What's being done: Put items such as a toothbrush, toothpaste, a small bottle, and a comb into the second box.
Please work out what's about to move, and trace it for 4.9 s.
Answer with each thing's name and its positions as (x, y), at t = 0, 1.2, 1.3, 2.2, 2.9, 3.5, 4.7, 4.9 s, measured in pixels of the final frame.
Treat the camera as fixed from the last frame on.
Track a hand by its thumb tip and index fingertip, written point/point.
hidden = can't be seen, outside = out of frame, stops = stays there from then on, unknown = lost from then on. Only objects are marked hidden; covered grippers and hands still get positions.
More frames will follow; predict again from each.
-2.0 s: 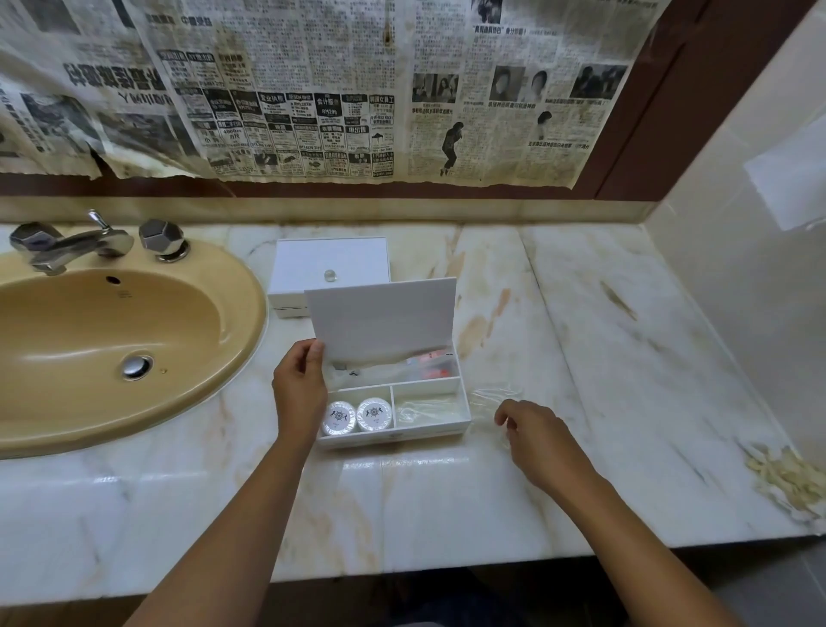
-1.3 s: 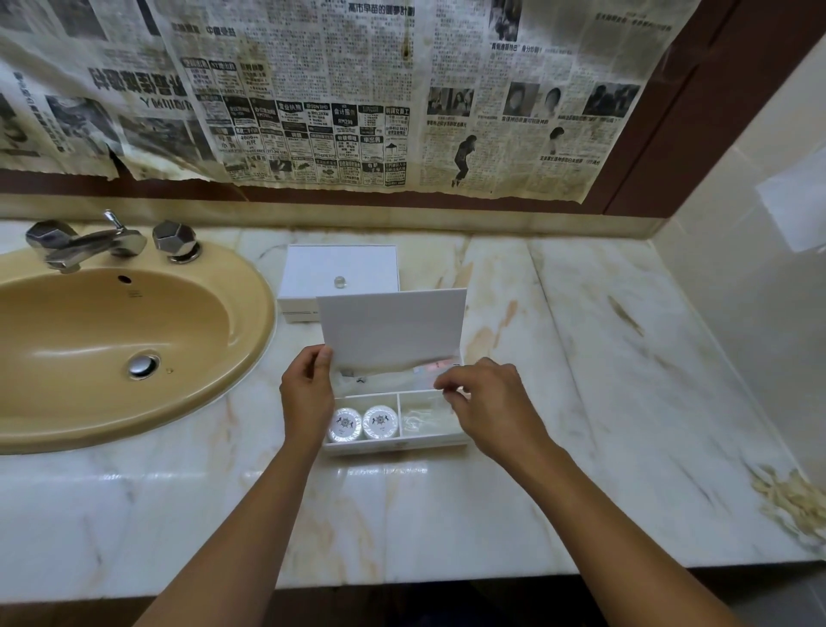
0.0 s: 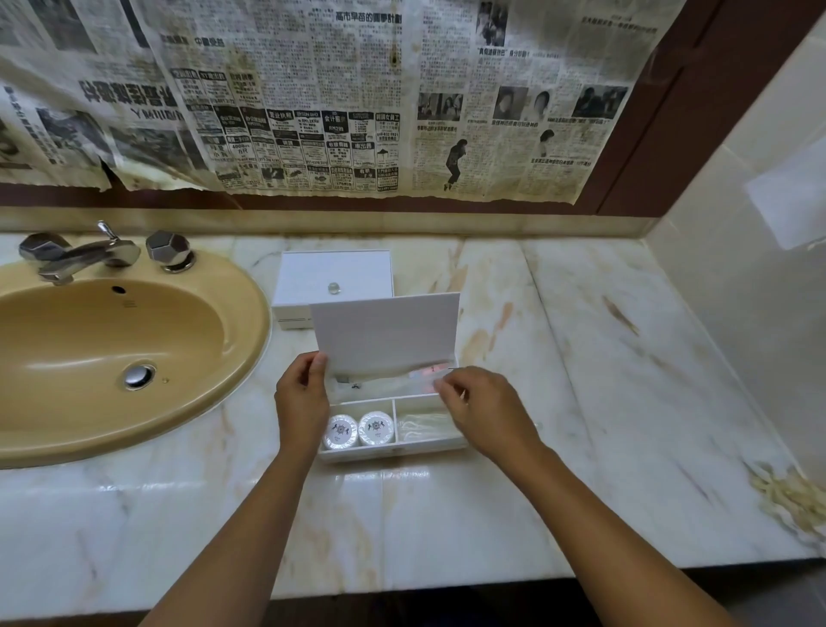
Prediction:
white floss pick: hidden (486, 405) (486, 401) (410, 418) hidden hidden hidden hidden
white floss pick: hidden hidden hidden hidden hidden (490, 408) (426, 417) (425, 421)
right hand: (439, 379)/(441, 393) (507, 403)/(491, 402) (502, 394)/(487, 391) (424, 413)/(408, 415) (464, 374)/(455, 368) (509, 408)/(490, 393) (446, 416)/(424, 404) (442, 418)/(432, 419)

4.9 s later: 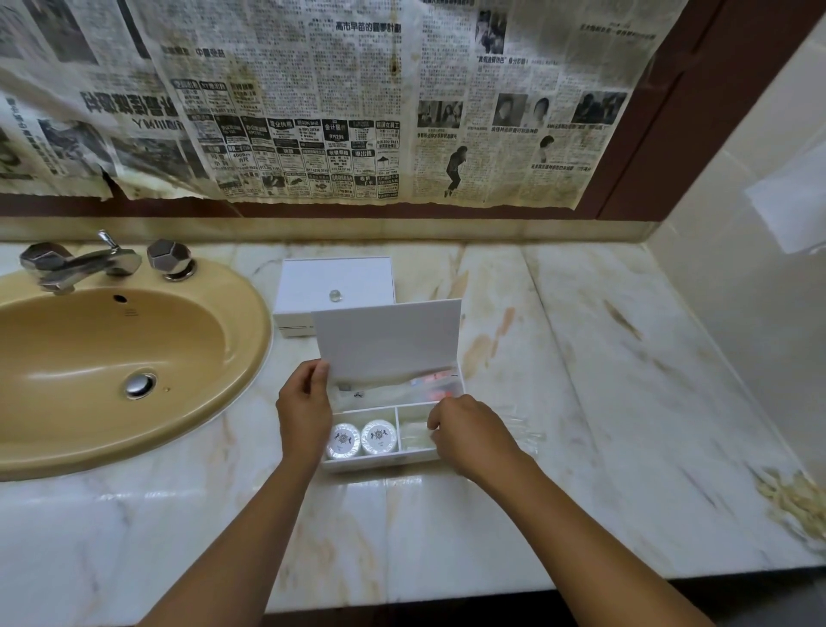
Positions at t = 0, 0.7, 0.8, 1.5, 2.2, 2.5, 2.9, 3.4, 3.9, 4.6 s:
white floss pick: hidden hidden hidden (489, 420) (496, 422) (496, 419) (491, 379) (420, 430) (414, 428) hidden
right hand: (446, 427)/(435, 428) (455, 377)/(448, 364) (477, 370)/(469, 355) (510, 417)/(492, 413) (519, 425)/(502, 421) (515, 415)/(499, 410) (503, 381)/(494, 378) (435, 429)/(416, 430) (402, 428)/(434, 458) (520, 431)/(501, 409)

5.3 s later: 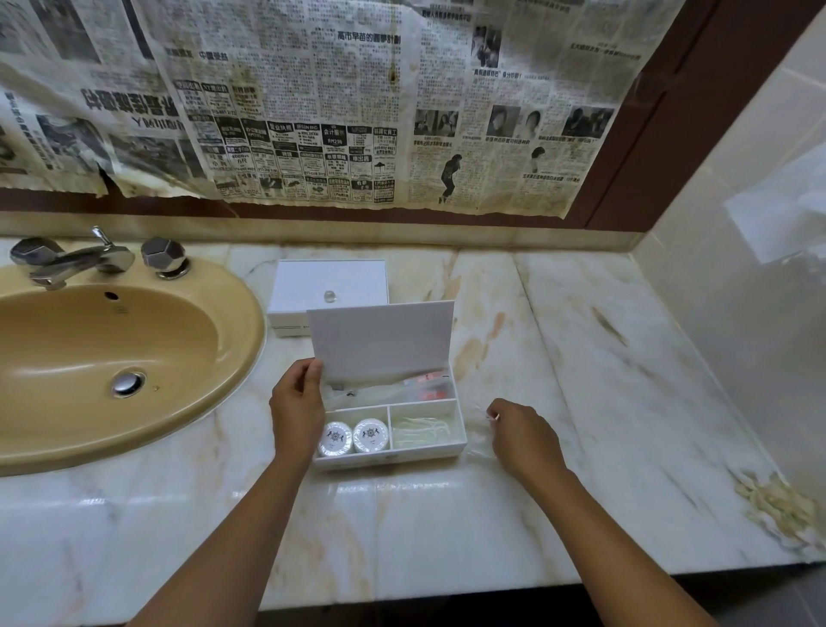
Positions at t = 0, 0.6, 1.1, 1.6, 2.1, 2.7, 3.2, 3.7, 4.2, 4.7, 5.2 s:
white floss pick: (492, 416) (440, 394) (414, 425) hidden hidden hidden hidden hidden hidden hidden hidden
white floss pick: hidden hidden hidden hidden hidden (485, 427) (435, 391) (412, 425) hidden hidden hidden
right hand: (512, 423)/(495, 418) (447, 384)/(437, 381) (422, 415)/(421, 431) (445, 397)/(441, 396) (498, 445)/(478, 423) (503, 432)/(493, 426) (446, 385)/(439, 389) (423, 424)/(416, 433) (395, 420)/(414, 446) (472, 390)/(462, 376) (473, 455)/(477, 428)

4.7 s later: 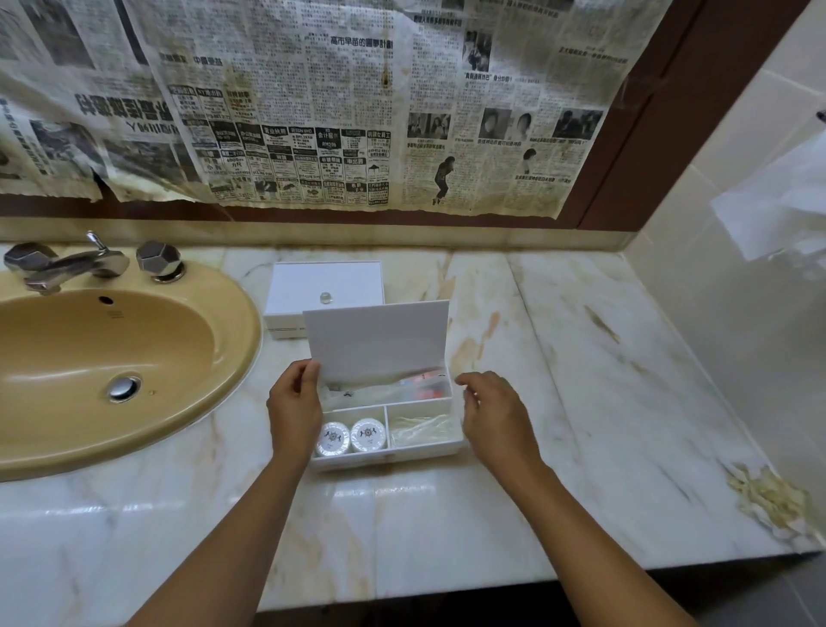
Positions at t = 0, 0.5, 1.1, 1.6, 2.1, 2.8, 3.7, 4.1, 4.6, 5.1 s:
white hinged amenity box: (383, 402) (383, 401) (384, 402) (383, 402) (384, 403) (382, 400) (385, 394) (389, 376) (381, 360) (378, 361)
white floss pick: hidden (473, 446) (479, 414) (436, 405) (408, 427) hidden hidden hidden hidden hidden
right hand: (468, 388)/(458, 374) (470, 453)/(474, 427) (487, 417)/(479, 419) (442, 395)/(439, 398) (429, 436)/(426, 448) (385, 398)/(393, 413) (316, 426)/(348, 428) (316, 400)/(343, 397) (336, 384)/(360, 387) (347, 380)/(379, 392)

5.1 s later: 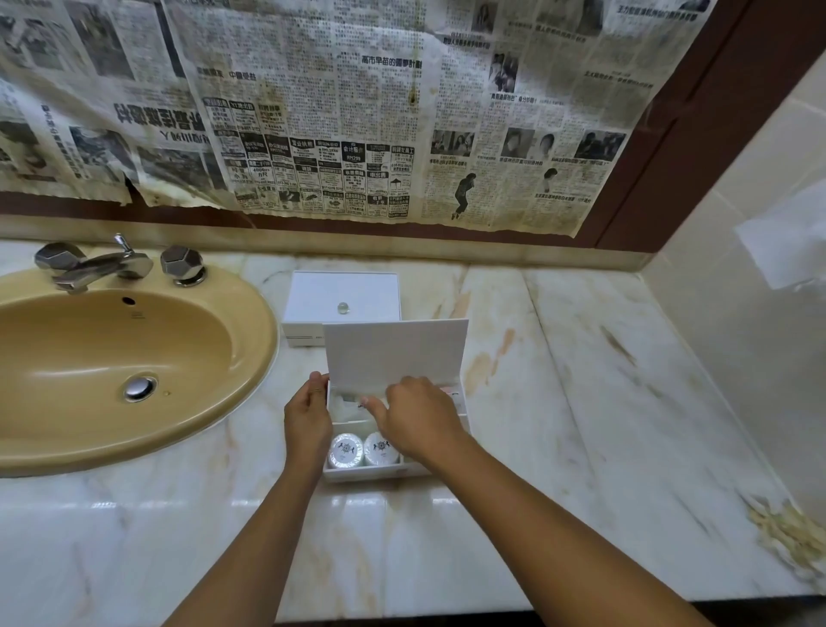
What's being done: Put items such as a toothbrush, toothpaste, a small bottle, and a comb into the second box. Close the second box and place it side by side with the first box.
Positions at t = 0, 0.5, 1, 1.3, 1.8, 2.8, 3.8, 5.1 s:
white hinged amenity box: (394, 374) (397, 380) (395, 412) (396, 419) (390, 424) (397, 427) (450, 396) (466, 322)
left hand: (313, 373)/(344, 378) (313, 373)/(344, 380) (300, 370)/(337, 371) (294, 372)/(336, 378) (320, 382)/(341, 390) (335, 395)/(325, 387) (391, 365)/(379, 353) (422, 298)/(408, 292)
right hand: (364, 392)/(393, 405) (365, 414)/(358, 411) (389, 335)/(387, 333) (396, 363)/(389, 363) (416, 443)/(400, 441) (443, 400)/(456, 392) (499, 373)/(510, 369) (506, 303)/(513, 307)

